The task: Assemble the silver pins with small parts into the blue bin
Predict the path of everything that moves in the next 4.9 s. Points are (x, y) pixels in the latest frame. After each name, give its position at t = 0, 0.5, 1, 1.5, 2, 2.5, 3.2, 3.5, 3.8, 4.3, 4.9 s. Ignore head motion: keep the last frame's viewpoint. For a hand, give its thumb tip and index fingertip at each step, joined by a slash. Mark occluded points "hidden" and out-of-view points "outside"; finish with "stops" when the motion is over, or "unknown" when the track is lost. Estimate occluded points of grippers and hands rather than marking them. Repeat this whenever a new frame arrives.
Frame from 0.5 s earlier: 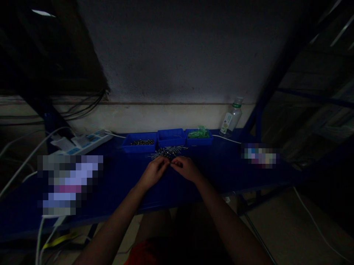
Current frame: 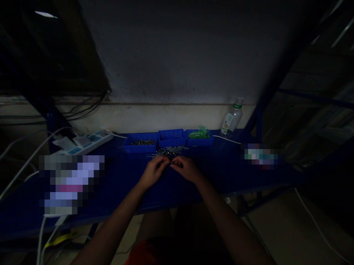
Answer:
silver pin: (170, 163) (171, 163) (172, 164) (161, 153) hidden hidden hidden hidden hidden hidden hidden
left hand: (169, 163)/(170, 163) (171, 165)/(172, 166) (171, 167)/(173, 169) (162, 157)/(162, 157) (164, 156)/(164, 154) (169, 163)/(171, 163) (169, 163)/(171, 163) (169, 164)/(170, 164) (170, 166)/(170, 162) (171, 165)/(172, 162) (169, 162)/(169, 161)
right hand: (172, 167)/(172, 164) (172, 166)/(172, 164) (173, 165)/(173, 166) (174, 166)/(173, 161) (174, 160)/(174, 159) (173, 164)/(173, 164) (172, 166)/(172, 165) (172, 163)/(172, 165) (173, 163)/(172, 164) (173, 165)/(170, 166) (180, 156)/(179, 157)

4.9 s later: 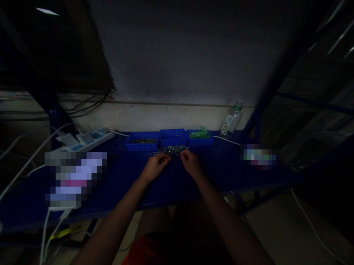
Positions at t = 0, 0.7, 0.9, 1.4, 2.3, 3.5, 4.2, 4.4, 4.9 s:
left hand: (170, 160)/(171, 159) (175, 161)/(175, 156) (173, 159)/(172, 155) (174, 161)/(175, 160) (174, 161)/(174, 160) (173, 160)/(175, 160) (174, 161)/(175, 162) (174, 162)/(175, 162) (154, 143)/(151, 140)
right hand: (181, 155)/(180, 156) (180, 156)/(179, 156) (177, 159)/(175, 159) (177, 158)/(175, 159) (175, 162)/(174, 162) (175, 160)/(174, 159) (175, 161)/(174, 158) (175, 160)/(175, 157) (178, 159)/(177, 154)

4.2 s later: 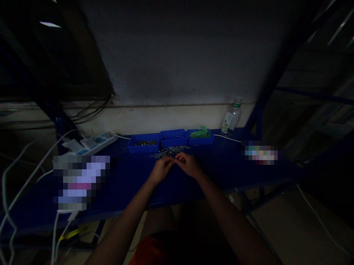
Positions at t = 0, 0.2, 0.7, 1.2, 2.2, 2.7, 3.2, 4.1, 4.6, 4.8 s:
left hand: (175, 161)/(177, 162) (175, 162)/(176, 162) (154, 144)/(152, 141) (169, 157)/(168, 158) (170, 153)/(169, 152) (169, 152)/(167, 154) (173, 153)/(170, 153) (174, 158)/(177, 157) (176, 160)/(177, 162) (175, 160)/(176, 162)

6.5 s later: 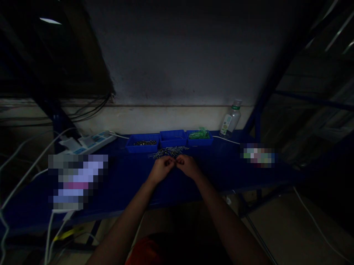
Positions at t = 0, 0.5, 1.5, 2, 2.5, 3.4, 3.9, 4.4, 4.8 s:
silver pin: (175, 162) (160, 150) hidden hidden hidden hidden hidden hidden hidden
left hand: (174, 162)/(176, 163) (160, 151)/(161, 150) (150, 160)/(151, 161) (143, 141)/(141, 142) (148, 142)/(146, 142) unknown
right hand: (176, 164)/(176, 163) (175, 161)/(175, 157) (175, 166)/(173, 165) (175, 165)/(173, 165) (175, 165)/(173, 165) (176, 165)/(174, 165) (177, 162)/(175, 161) (177, 159)/(175, 156) (175, 160)/(174, 159)

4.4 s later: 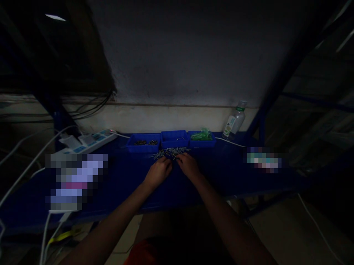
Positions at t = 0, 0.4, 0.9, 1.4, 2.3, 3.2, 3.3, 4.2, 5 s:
silver pin: hidden hidden (173, 164) (173, 163) (174, 164) (173, 162) (174, 163) (149, 143) hidden
left hand: (172, 165)/(172, 166) (172, 164)/(172, 166) (173, 165)/(176, 165) (173, 164)/(175, 165) (174, 166)/(176, 167) (172, 164)/(174, 164) (172, 165)/(174, 165) (150, 144)/(150, 143) (172, 164)/(174, 161)
right hand: (178, 160)/(176, 157) (176, 162)/(175, 160) (176, 166)/(173, 165) (175, 165)/(174, 163) (176, 164)/(175, 162) stops

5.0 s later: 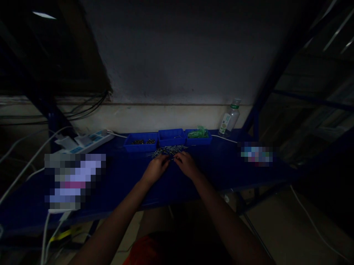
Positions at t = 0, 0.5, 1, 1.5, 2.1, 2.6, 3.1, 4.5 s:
silver pin: hidden (170, 162) (171, 162) (172, 162) (171, 161) (165, 155) hidden hidden
left hand: (169, 162)/(171, 159) (170, 163)/(172, 165) (169, 164)/(170, 165) (171, 163)/(173, 164) (170, 163)/(172, 163) (164, 157)/(165, 157) (158, 154)/(158, 152) (171, 159)/(172, 159)

